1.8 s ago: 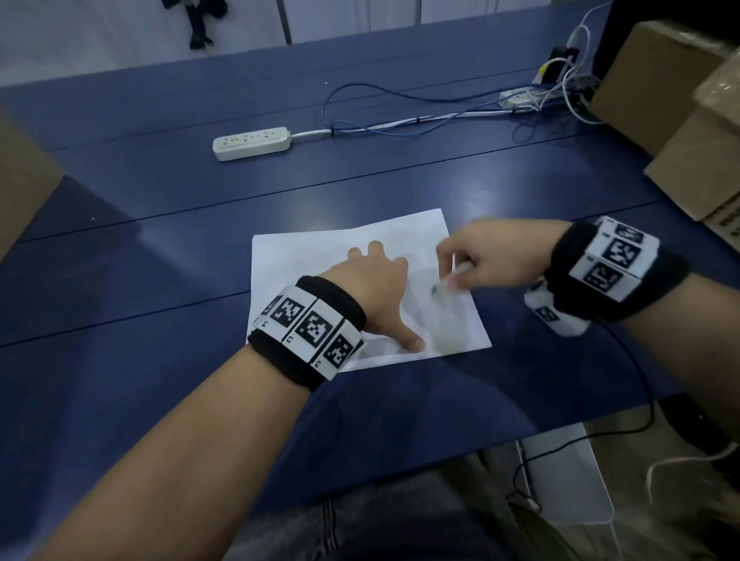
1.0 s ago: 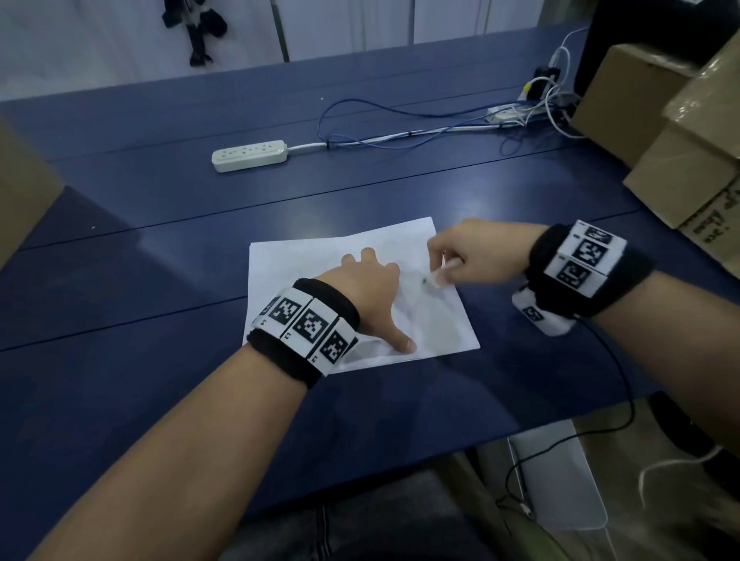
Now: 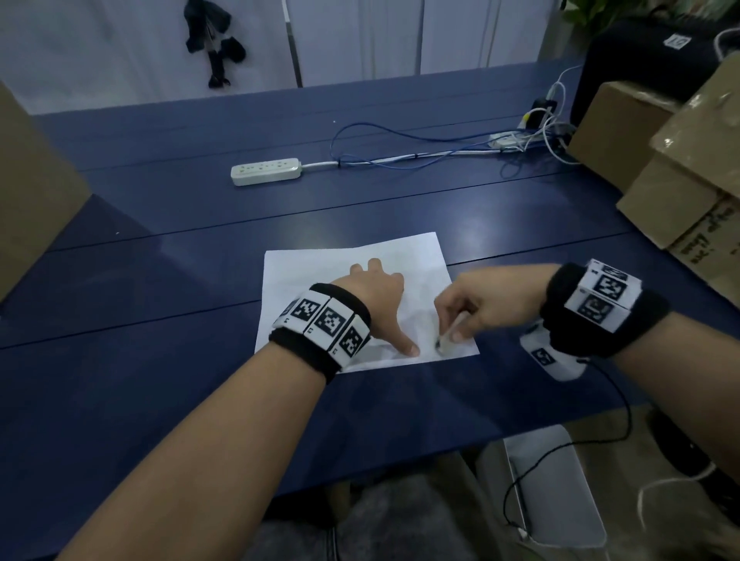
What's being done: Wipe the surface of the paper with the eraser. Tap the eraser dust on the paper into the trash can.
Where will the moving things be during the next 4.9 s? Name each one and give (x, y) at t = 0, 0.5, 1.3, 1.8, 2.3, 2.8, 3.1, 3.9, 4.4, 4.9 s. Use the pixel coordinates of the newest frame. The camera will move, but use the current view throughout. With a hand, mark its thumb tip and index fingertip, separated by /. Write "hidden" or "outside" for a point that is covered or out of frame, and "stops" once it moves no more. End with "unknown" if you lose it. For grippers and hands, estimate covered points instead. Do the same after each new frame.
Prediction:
white sheet of paper: (361, 301) (361, 301) (361, 301) (359, 308) (364, 319) (530, 537) (541, 517) (500, 463) (518, 469) (520, 471)
white eraser: (450, 334) (444, 319) hidden hidden hidden (526, 282) stops
left hand: (417, 355)/(391, 299) (417, 356)/(393, 295) (296, 313)/(263, 317) (318, 320)/(274, 308) (298, 323)/(287, 326) (455, 533)/(443, 513) (489, 504)/(457, 489) (466, 465)/(453, 464) (475, 463)/(463, 463) (493, 463)/(475, 454)
right hand: (452, 342)/(450, 341) (441, 327)/(444, 321) (474, 279)/(499, 292) (427, 282)/(434, 272) (467, 306)/(491, 318) (640, 505)/(667, 542) (608, 501)/(617, 518) unknown

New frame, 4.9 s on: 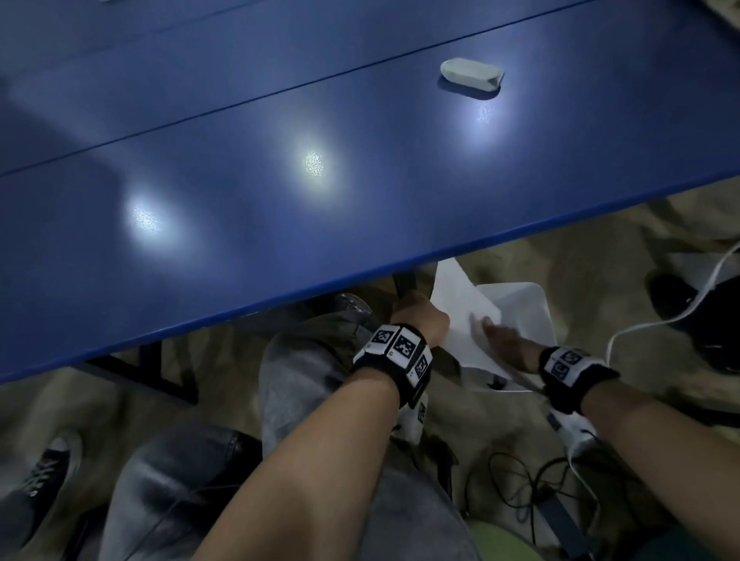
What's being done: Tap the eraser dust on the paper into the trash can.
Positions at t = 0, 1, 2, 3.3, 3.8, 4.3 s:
white sheet of paper: (467, 322) (480, 309) (464, 336) (485, 325) (481, 313) (469, 312)
left hand: (437, 316)/(423, 310) (435, 309)/(414, 305) (447, 311)/(428, 301) (437, 305)/(419, 297) (427, 297)/(406, 299) (432, 303)/(412, 297)
right hand: (485, 323)/(495, 320) (484, 344)/(462, 340) (464, 313)/(459, 296) (510, 306)/(519, 325) (491, 341)/(491, 369) (481, 331)/(480, 343)

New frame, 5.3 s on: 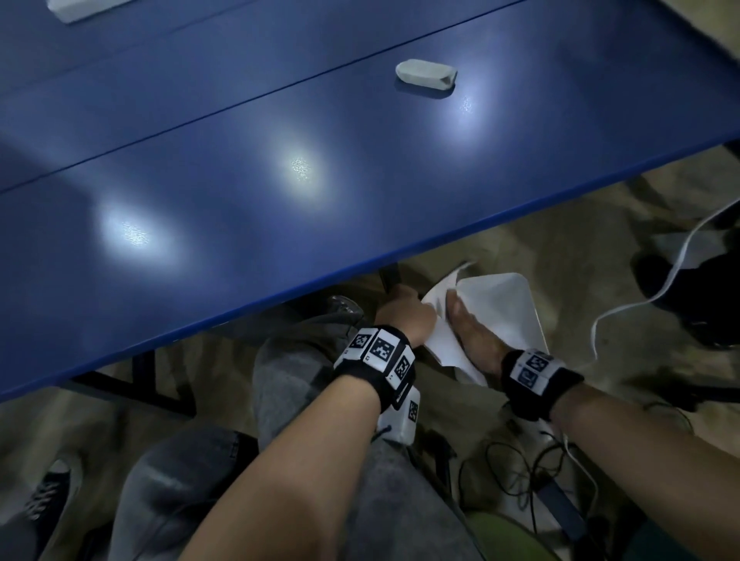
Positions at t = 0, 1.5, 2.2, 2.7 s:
white sheet of paper: (446, 329) (461, 312) (472, 311) (465, 370)
left hand: (427, 300)/(406, 296) (409, 303)/(391, 305) (420, 300)/(402, 298) (353, 340)/(353, 348)
right hand: (447, 298)/(440, 299) (505, 301)/(507, 309) (526, 319)/(519, 325) (595, 274)/(600, 273)

